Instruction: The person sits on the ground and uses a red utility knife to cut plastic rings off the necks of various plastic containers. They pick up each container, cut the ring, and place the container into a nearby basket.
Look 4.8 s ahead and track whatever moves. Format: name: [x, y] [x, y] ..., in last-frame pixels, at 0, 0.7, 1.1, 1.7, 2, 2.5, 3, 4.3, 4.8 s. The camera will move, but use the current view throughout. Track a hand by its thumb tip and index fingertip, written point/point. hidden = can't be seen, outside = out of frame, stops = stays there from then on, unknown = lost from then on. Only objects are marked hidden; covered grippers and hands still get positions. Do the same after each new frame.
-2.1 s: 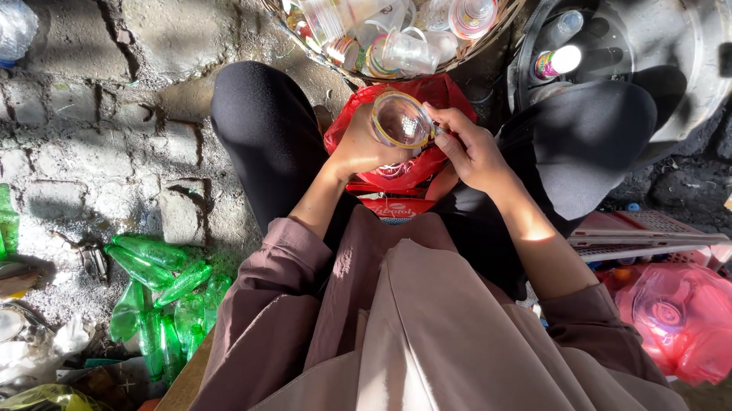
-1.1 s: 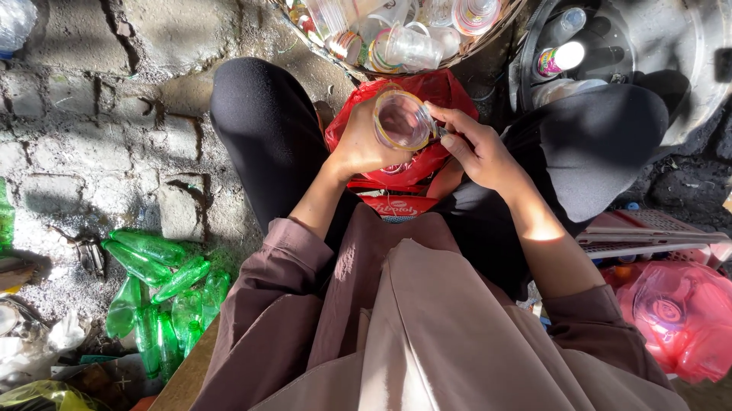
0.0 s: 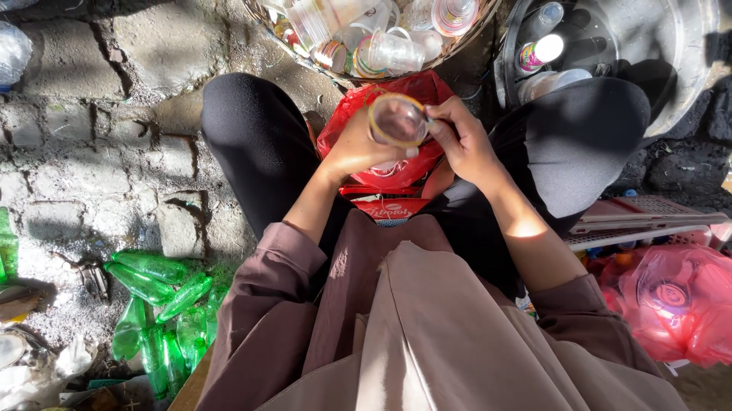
clear plastic cup: [397, 122] [383, 126] [384, 133] [383, 141] [383, 148] [391, 123] [394, 147] [394, 112] [388, 114]
red utility knife: [432, 123] [426, 132] [426, 137] [422, 142] [421, 144] [426, 127] [427, 143] [429, 122] [428, 122]
left hand: [416, 157]/[412, 128] [405, 154]/[399, 133] [401, 166]/[395, 149] [394, 172]/[399, 152] [388, 177]/[404, 153] [418, 153]/[403, 121] [412, 179]/[407, 159] [407, 146]/[380, 98] [413, 144]/[396, 105]
right hand: [429, 126]/[425, 115] [428, 137]/[410, 110] [425, 141]/[413, 115] [423, 145]/[408, 117] [420, 147]/[409, 133] [424, 134]/[414, 107] [420, 143]/[409, 125] [429, 124]/[419, 101] [426, 125]/[412, 99]

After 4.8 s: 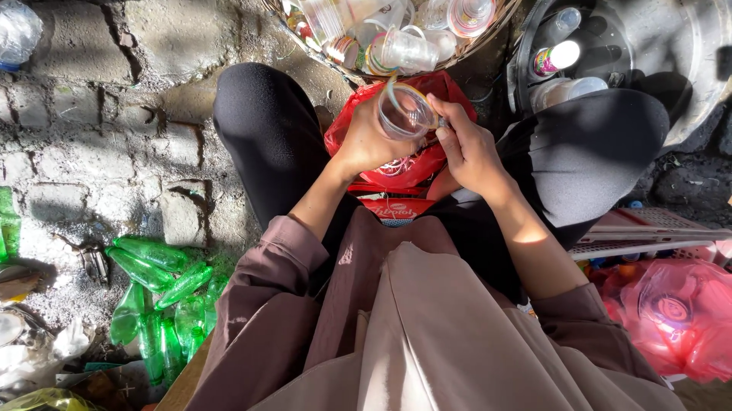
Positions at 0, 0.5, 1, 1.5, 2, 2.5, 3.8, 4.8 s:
clear plastic cup: [403, 114] [405, 125] [404, 134] [400, 132] [395, 150] [402, 119] [397, 131] [389, 148]
red utility knife: [443, 123] [442, 129] [437, 137] [437, 133] [434, 147] [437, 130] [432, 138] [427, 146]
left hand: [426, 145]/[411, 105] [424, 157]/[419, 133] [414, 168]/[418, 147] [414, 169]/[419, 139] [406, 177]/[421, 146] [414, 152]/[396, 105] [420, 163]/[408, 137] [400, 173]/[412, 143]
right hand: [441, 127]/[428, 100] [443, 130]/[435, 110] [434, 136]/[429, 119] [438, 129]/[422, 105] [434, 142]/[421, 134] [436, 131]/[436, 120] [429, 137]/[424, 121] [430, 149]/[423, 141]

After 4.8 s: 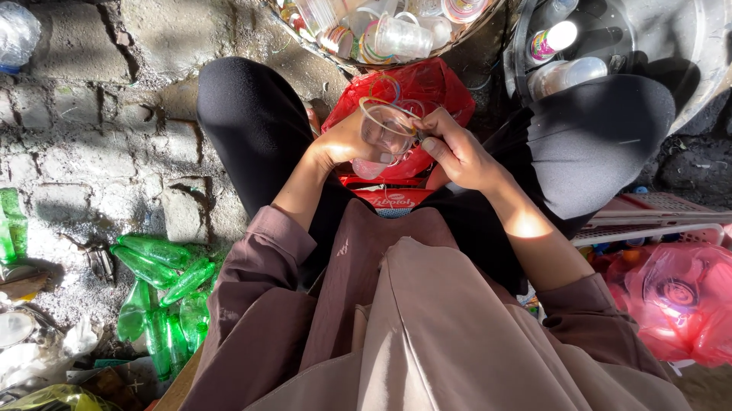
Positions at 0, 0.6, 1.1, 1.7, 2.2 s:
clear plastic cup: [383, 139] [385, 143] [367, 128] [357, 77] [376, 73]
red utility knife: [421, 136] [421, 130] [411, 131] [417, 130] [437, 113]
left hand: [395, 164]/[406, 134] [398, 167]/[404, 145] [372, 140]/[381, 122] [342, 62]/[329, 59] [334, 67]/[364, 69]
right hand: [425, 139]/[417, 131] [422, 133]/[410, 117] [415, 130]/[414, 127] [411, 139]/[420, 137] [404, 117]/[427, 66]

